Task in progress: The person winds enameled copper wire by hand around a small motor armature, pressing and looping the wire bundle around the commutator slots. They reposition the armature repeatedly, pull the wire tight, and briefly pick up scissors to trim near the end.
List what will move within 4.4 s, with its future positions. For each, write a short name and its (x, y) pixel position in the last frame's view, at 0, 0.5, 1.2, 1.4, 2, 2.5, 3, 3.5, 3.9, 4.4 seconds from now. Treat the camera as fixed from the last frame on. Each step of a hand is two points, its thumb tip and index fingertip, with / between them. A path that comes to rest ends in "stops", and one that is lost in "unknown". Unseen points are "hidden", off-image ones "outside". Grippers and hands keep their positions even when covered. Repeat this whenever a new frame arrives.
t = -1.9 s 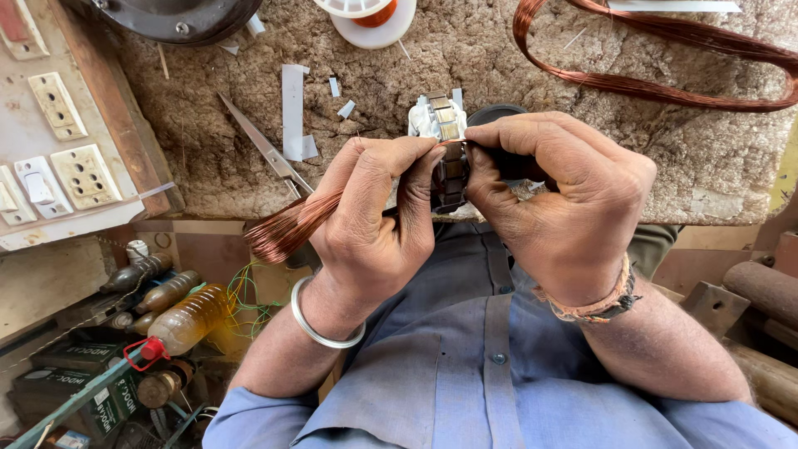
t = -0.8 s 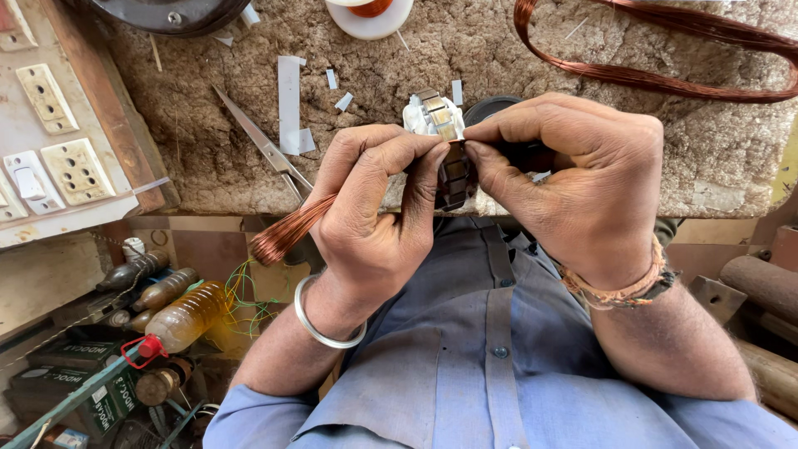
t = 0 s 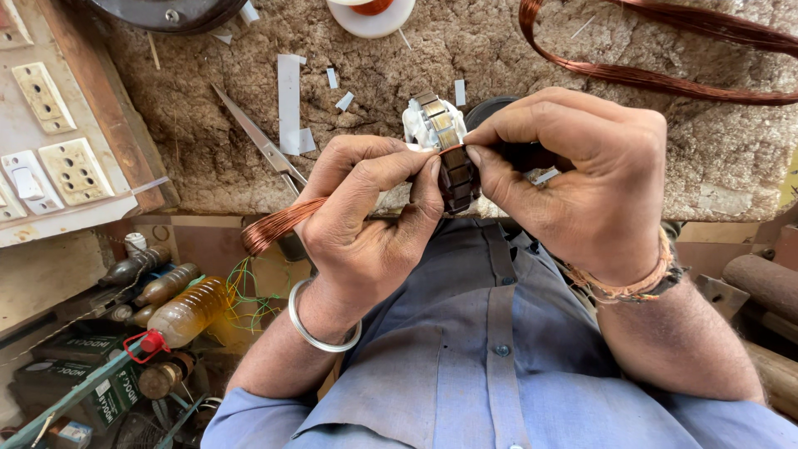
motor armature with white insulation and metal shaft: (448, 151) (442, 149) (439, 146) (439, 148) (435, 148) (436, 148) (429, 145) (421, 147) (416, 147) (407, 158)
copper wire coil: (287, 223) (279, 218) (273, 210) (275, 212) (273, 211) (274, 210) (270, 216) (264, 216) (264, 217) (254, 219)
left hand: (436, 166)/(422, 154) (432, 162)/(420, 152) (416, 168)/(407, 166) (416, 168)/(407, 169) (416, 168)/(404, 171) (418, 165)/(406, 168) (409, 170)/(400, 167) (402, 171)/(392, 172) (397, 174)/(388, 174) (388, 179)/(378, 182)
right hand: (470, 143)/(475, 133) (464, 140)/(469, 127) (476, 164)/(476, 142) (474, 159)/(476, 143) (473, 160)/(468, 138) (475, 157)/(480, 136) (436, 192)/(462, 150) (418, 183)/(444, 153) (417, 182)/(445, 163) (412, 210)/(435, 163)

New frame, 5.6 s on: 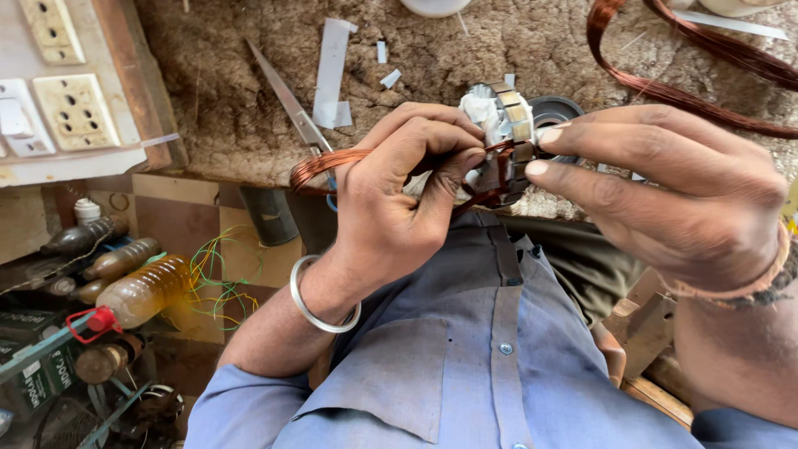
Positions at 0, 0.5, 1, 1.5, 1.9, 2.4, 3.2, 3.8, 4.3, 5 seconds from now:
motor armature with white insulation and metal shaft: (505, 143) (523, 147) (550, 143) (549, 145) (547, 145) (555, 141) (552, 142) (550, 141) (543, 144) (518, 140)
copper wire coil: (327, 165) (339, 157) (364, 149) (363, 149) (362, 149) (384, 148) (381, 148) (371, 145) (359, 149) (338, 187)
left hand: (470, 153)/(467, 150) (485, 153)/(486, 150) (507, 143)/(503, 145) (506, 144)/(507, 140) (507, 144)/(502, 146) (516, 138)/(510, 143) (507, 143)/(503, 145) (508, 137)/(504, 142) (504, 143)/(499, 146) (489, 152)/(488, 145)
right hand: (557, 181)/(539, 160) (603, 192)/(563, 178) (605, 176)/(590, 173) (601, 178)/(584, 175) (599, 180)/(580, 180) (608, 179)/(590, 176) (612, 197)/(585, 172) (608, 163)/(585, 165) (620, 201)/(568, 175) (608, 213)/(583, 179)

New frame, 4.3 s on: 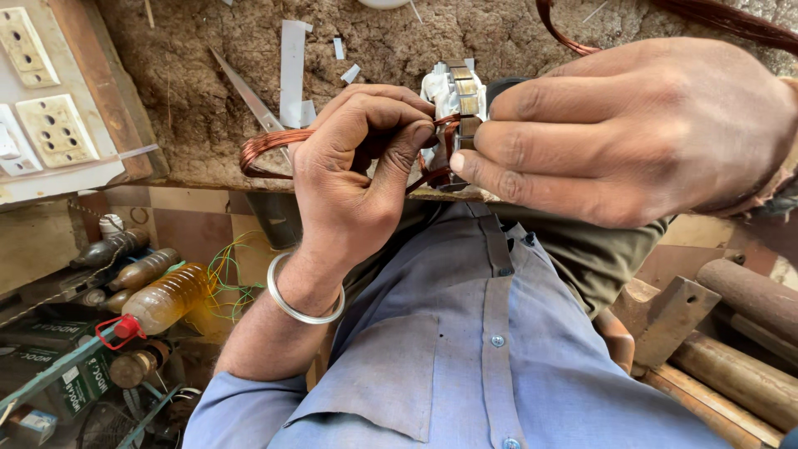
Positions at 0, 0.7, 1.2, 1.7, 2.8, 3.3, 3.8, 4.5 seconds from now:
motor armature with white insulation and metal shaft: (456, 123) (417, 120) (386, 148) (431, 208) (367, 309) (338, 348) (314, 229) (311, 186)
copper wire coil: (276, 142) (246, 179) (211, 219) (215, 280) (282, 314) (257, 326) (296, 271) (312, 319)
left hand: (424, 126)/(418, 129) (393, 135)/(386, 127) (354, 175)/(349, 147) (321, 245)/(332, 202) (388, 390)/(378, 380) (381, 361)/(304, 333) (362, 275)/(300, 231) (352, 251)/(323, 197)
right hand: (537, 175)/(476, 152) (515, 188)/(484, 154) (427, 221)/(374, 146) (447, 268)/(415, 210) (378, 300)/(364, 286) (342, 343)/(326, 340) (342, 241)/(322, 237) (321, 242)/(311, 232)

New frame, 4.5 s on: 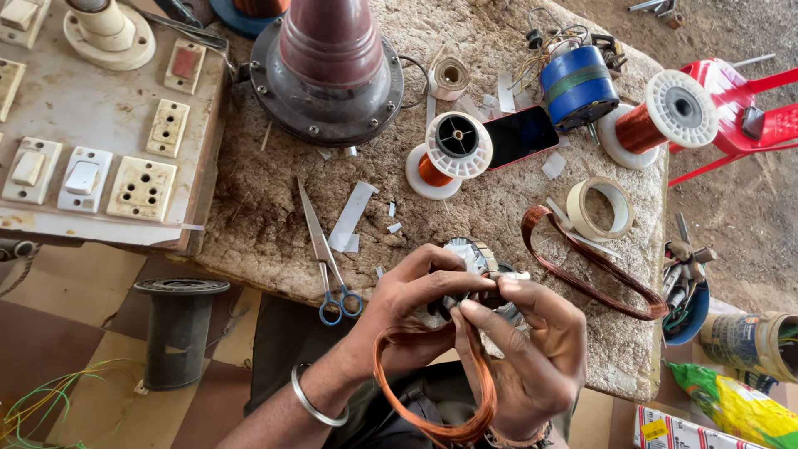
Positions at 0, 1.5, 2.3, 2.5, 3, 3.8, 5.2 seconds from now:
motor armature with white insulation and metal shaft: (471, 274) (494, 271) (496, 271) (500, 272) (504, 274) (507, 276) (527, 277)
copper wire coil: (436, 380) (511, 348) (524, 341) (526, 345) (526, 341) (537, 324) (558, 324)
left hand: (474, 330)/(490, 281) (483, 313)/(497, 289) (483, 319)/(495, 301) (491, 317)/(501, 301) (495, 315)/(496, 301) (507, 300)/(510, 289) (523, 279)/(524, 269)
right hand: (453, 318)/(476, 301) (512, 301)/(512, 286) (514, 298)/(516, 289) (520, 302)/(521, 289) (524, 298)/(525, 289) (515, 300)/(522, 285) (546, 294)/(546, 281)

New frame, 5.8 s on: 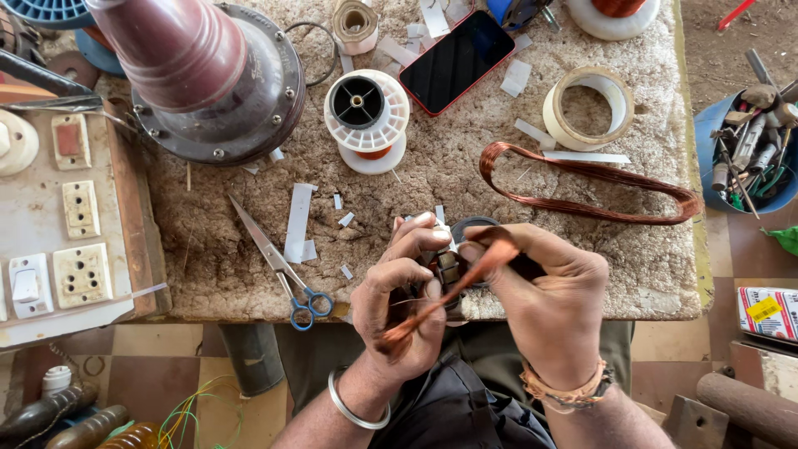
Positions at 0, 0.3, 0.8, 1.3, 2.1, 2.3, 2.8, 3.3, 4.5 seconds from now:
motor armature with white insulation and metal shaft: (446, 267) (458, 273) (463, 277) (496, 275) (485, 295) (482, 301) (474, 315) (483, 318) (442, 266)
copper wire coil: (449, 292) (425, 300) (429, 290) (450, 299) (450, 315) (450, 319) (450, 329) (483, 318) (417, 283)
left hand: (435, 281)/(422, 270) (445, 288)/(429, 269) (475, 275)/(464, 234) (527, 400)/(434, 338) (496, 333)/(481, 330) (513, 352)/(483, 359) (449, 311)/(436, 310) (459, 317)/(468, 286) (436, 284)/(428, 264)
right hand: (475, 253)/(475, 233) (474, 254)/(476, 233) (490, 266)/(499, 243) (517, 258)/(529, 238) (505, 305)/(544, 285) (495, 309)/(537, 290) (506, 298)/(531, 281) (499, 308)/(514, 284) (469, 261)/(467, 248)

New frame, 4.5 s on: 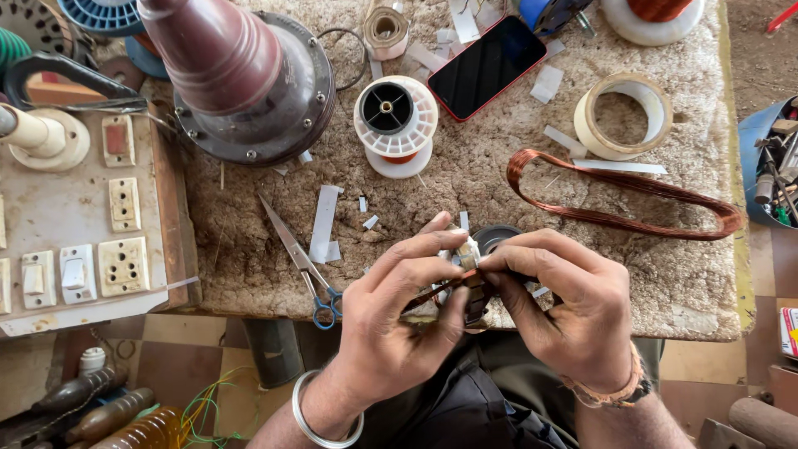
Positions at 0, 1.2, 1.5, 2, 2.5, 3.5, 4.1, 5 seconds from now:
motor armature with white insulation and metal shaft: (468, 276) (467, 266) (468, 268) (477, 270) (479, 272) (486, 282) (475, 273) (458, 274)
copper wire coil: (441, 291) (461, 279) (463, 280) (437, 293) (474, 285) (476, 307) (469, 338) (443, 350)
left hand: (461, 293)/(454, 273) (455, 266)/(444, 262) (450, 279)/(438, 272) (463, 276)/(454, 270) (468, 284)/(464, 270) (466, 288)/(461, 279) (446, 293)/(462, 271) (426, 306)/(451, 274)
right hand: (495, 272)/(493, 258) (491, 281)/(495, 264) (490, 295)/(495, 270) (495, 290)/(505, 271) (498, 293)/(509, 272) (483, 329)/(506, 287) (496, 307)/(508, 273) (462, 306)/(494, 264)

